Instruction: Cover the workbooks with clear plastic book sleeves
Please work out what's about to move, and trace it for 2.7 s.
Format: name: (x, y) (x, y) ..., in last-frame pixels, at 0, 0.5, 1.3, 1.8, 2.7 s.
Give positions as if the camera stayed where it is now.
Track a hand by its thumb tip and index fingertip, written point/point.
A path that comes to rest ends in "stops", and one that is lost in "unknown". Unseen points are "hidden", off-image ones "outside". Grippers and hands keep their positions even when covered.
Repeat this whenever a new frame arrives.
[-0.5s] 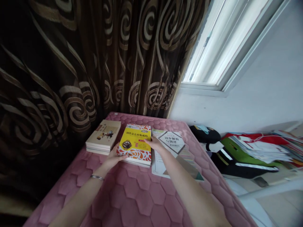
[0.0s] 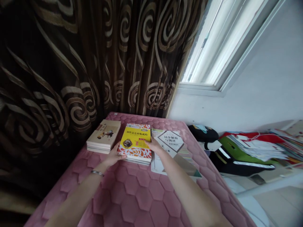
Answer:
left hand: (127, 156)/(122, 141) (125, 163)/(116, 151) (151, 171)/(151, 170) (152, 169)/(151, 165) (151, 169)/(151, 167)

